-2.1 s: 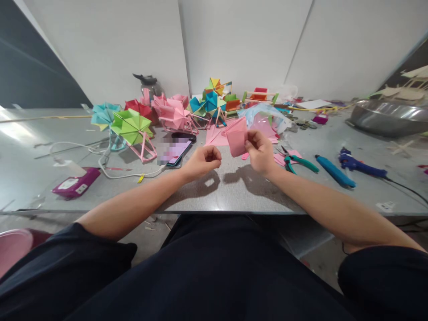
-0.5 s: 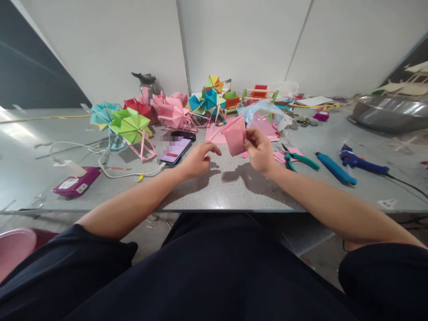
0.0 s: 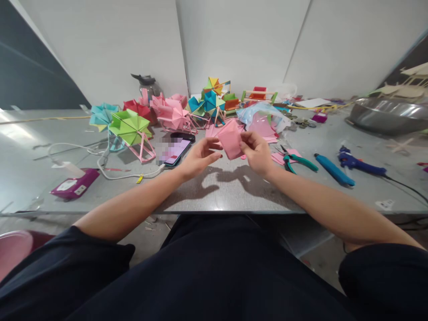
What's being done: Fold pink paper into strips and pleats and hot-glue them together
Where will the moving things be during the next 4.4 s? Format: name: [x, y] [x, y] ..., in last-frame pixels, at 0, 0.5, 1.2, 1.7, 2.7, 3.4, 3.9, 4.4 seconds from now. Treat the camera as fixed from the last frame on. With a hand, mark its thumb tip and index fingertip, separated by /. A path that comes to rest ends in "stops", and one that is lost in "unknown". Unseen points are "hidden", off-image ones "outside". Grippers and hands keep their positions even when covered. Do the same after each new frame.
pleated pink paper stack: [231, 139] [214, 142] [218, 145] [218, 145] [217, 148] [217, 148] stops
left hand: [222, 156]/[220, 146] [211, 143]/[209, 147] [218, 147]/[217, 148] [220, 151]/[216, 146] [219, 152]/[217, 147] [219, 152]/[217, 145] [219, 152]/[216, 151] [217, 146]/[216, 147]
right hand: [235, 142]/[236, 139] [235, 147]/[237, 136] [223, 156]/[229, 144] [223, 160]/[228, 144] [223, 160]/[230, 141] [224, 160]/[231, 144] [223, 161]/[232, 161] [225, 159]/[230, 164]

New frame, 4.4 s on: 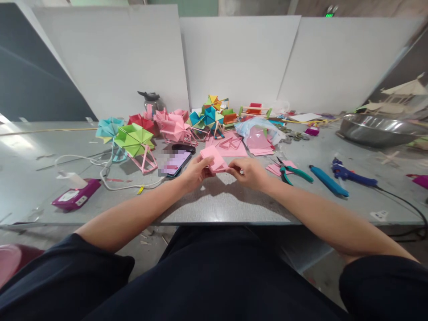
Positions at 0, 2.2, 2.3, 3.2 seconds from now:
pleated pink paper stack: [214, 160] [212, 164] [212, 164] [213, 169]
dark blue hot glue gun: [350, 176] [269, 134] [251, 138] hidden
left hand: [217, 158]/[216, 159] [210, 162]/[215, 157] [211, 162]/[217, 156] [208, 160]/[225, 165]
right hand: [224, 171]/[229, 175] [261, 141]/[269, 146] [241, 150]/[252, 153] unknown

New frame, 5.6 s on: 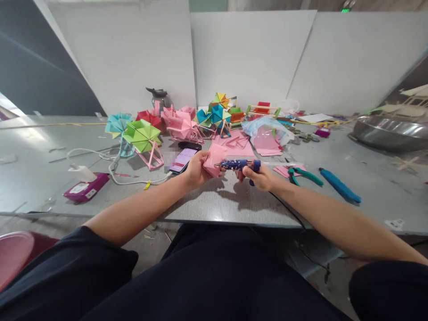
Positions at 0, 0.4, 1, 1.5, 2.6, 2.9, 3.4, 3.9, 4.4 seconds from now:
dark blue hot glue gun: [241, 165] [245, 159] [251, 155] [252, 155] [247, 159] [245, 164] [240, 169] stops
left hand: [212, 154]/[223, 155] [211, 154]/[223, 156] [209, 153]/[224, 153] [212, 156]/[226, 154] [205, 150]/[217, 148] [204, 150]/[218, 146] stops
right hand: [243, 169]/[239, 179] [243, 161]/[245, 174] [248, 158]/[238, 163] [250, 158]/[245, 172] [240, 163]/[246, 173] [236, 171]/[247, 178] [238, 175]/[236, 179] [235, 176]/[238, 181] [235, 176]/[243, 182]

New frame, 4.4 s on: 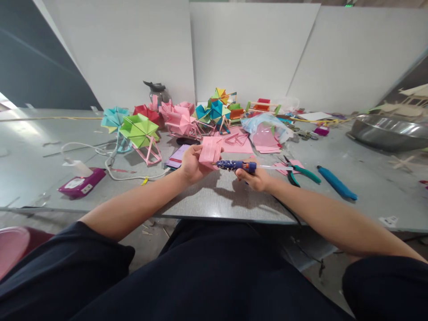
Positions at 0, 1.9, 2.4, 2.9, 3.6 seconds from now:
dark blue hot glue gun: [237, 166] hidden [346, 171] stops
folded pink paper piece: [295, 166] [295, 166] [295, 166] [300, 158] [227, 145]
left hand: [204, 147]/[219, 144] [208, 151]/[222, 148] [208, 151]/[222, 147] [207, 151]/[222, 147] [197, 141]/[214, 137]

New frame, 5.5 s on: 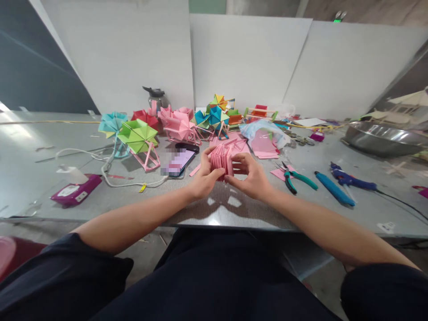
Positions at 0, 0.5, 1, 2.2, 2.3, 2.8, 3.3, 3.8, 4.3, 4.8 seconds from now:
pleated pink paper stack: [219, 160] [219, 161] [219, 160] [213, 159] [212, 157] [219, 159] [227, 166] [226, 169] [228, 171] [228, 172]
right hand: [222, 179]/[231, 161] [221, 180]/[225, 160] [219, 182]/[221, 160] [221, 174]/[227, 147] [220, 171]/[217, 160] [229, 170]/[233, 157] [237, 169]/[235, 167] [232, 177]/[234, 171] [237, 175]/[237, 173] [234, 177]/[237, 176]

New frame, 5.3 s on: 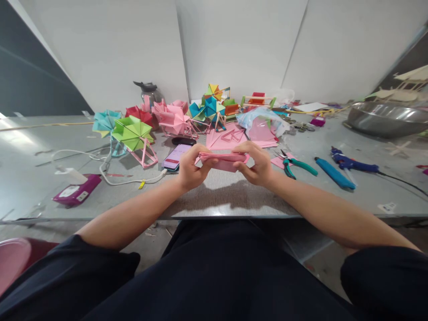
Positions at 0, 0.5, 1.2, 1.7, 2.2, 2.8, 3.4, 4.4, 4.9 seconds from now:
pleated pink paper stack: [223, 160] [224, 160] [222, 160] [222, 163] [222, 163] [224, 161] [219, 162] [214, 159] [214, 165]
dark blue hot glue gun: [351, 163] [351, 163] [351, 163] [351, 163] [351, 163] [351, 163] [351, 163] [351, 163] [343, 154]
left hand: [218, 160]/[212, 161] [224, 163]/[216, 162] [219, 166]/[216, 160] [223, 165]/[217, 163] [225, 165]/[221, 165] [220, 159]/[218, 161] [218, 155]/[216, 157] [207, 141]/[216, 152] [209, 151]/[223, 156]
right hand: [231, 166]/[230, 157] [226, 170]/[228, 160] [227, 162]/[232, 164] [224, 170]/[227, 164] [225, 165]/[226, 166] [228, 166]/[226, 161] [230, 150]/[236, 160] [345, 160]/[366, 152] [348, 158]/[344, 160]

